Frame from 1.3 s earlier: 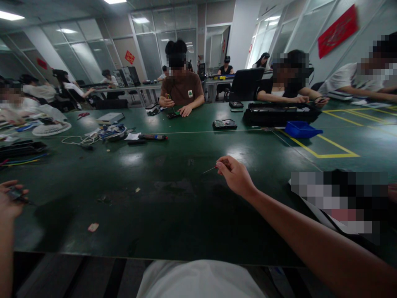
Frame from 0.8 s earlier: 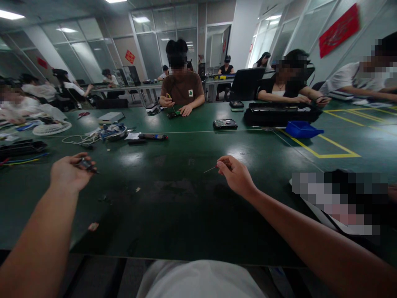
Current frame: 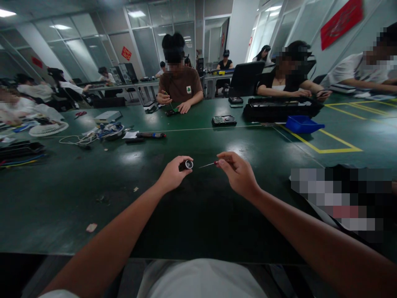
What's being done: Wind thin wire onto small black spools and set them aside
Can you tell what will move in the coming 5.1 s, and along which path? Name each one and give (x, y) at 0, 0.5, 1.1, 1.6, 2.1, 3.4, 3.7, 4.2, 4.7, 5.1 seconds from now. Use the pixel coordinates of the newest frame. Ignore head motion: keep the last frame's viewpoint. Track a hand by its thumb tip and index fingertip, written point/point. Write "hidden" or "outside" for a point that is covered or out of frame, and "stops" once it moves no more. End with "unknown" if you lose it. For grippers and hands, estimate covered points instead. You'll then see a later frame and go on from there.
small black spool with silver rim: (186, 165) (189, 167) (191, 169) (190, 169) (191, 170) (193, 169) (194, 171) (189, 164) (194, 173) (199, 177)
left hand: (190, 170)/(192, 161) (193, 172)/(195, 161) (194, 174)/(197, 163) (194, 174)/(197, 163) (195, 174)/(198, 163) (196, 173)/(199, 162) (196, 175)/(200, 164) (194, 168)/(194, 158) (201, 175)/(200, 171) (201, 180)/(202, 176)
right hand: (219, 161)/(216, 158) (215, 164)/(212, 161) (214, 165)/(210, 169) (214, 165)/(209, 164) (214, 164)/(209, 164) (219, 156)/(218, 159) stops

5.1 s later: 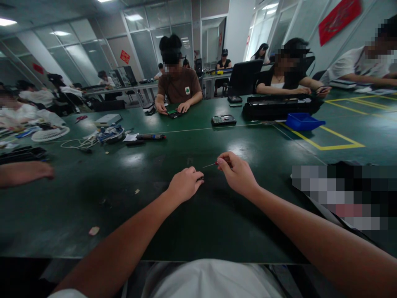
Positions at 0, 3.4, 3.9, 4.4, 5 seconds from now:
small black spool with silver rim: hidden hidden hidden (64, 175) (179, 158)

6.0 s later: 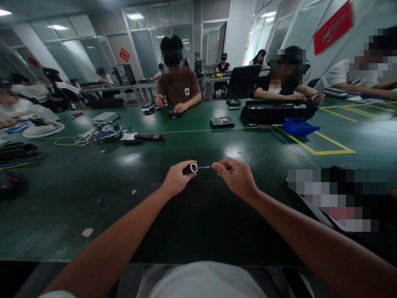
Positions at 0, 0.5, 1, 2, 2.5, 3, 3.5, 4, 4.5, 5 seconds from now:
right hand: (213, 164)/(215, 168) (216, 163)/(211, 166) (215, 165)/(210, 161) (224, 153)/(222, 160) (218, 158)/(216, 163) (218, 161)/(212, 165) (216, 163)/(210, 160) (217, 163)/(216, 157) (223, 154)/(223, 159) (216, 159)/(218, 164)

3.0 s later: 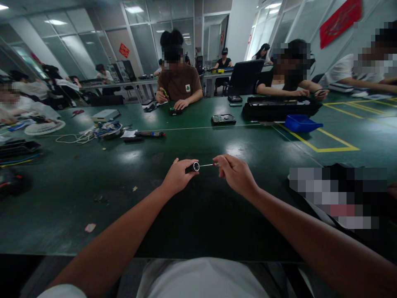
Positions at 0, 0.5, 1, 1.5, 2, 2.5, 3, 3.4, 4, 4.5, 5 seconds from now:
right hand: (218, 159)/(212, 162) (217, 161)/(211, 157) (218, 160)/(217, 155) (224, 152)/(224, 156) (217, 157)/(218, 162) (218, 158)/(214, 163) (216, 161)/(212, 160) (217, 161)/(212, 164) (216, 162)/(211, 161) (215, 164)/(211, 158) (217, 159)/(216, 159)

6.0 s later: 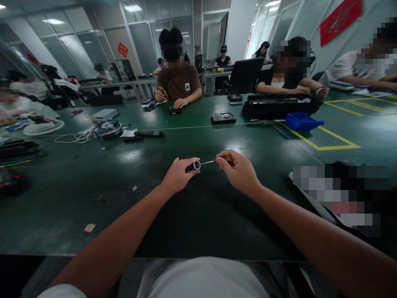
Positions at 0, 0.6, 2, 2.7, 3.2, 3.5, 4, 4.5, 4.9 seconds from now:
right hand: (217, 159)/(216, 161) (217, 160)/(213, 155) (217, 159)/(214, 164) (216, 160)/(216, 157) (223, 150)/(222, 155) (219, 153)/(218, 157) (218, 159)/(215, 159) stops

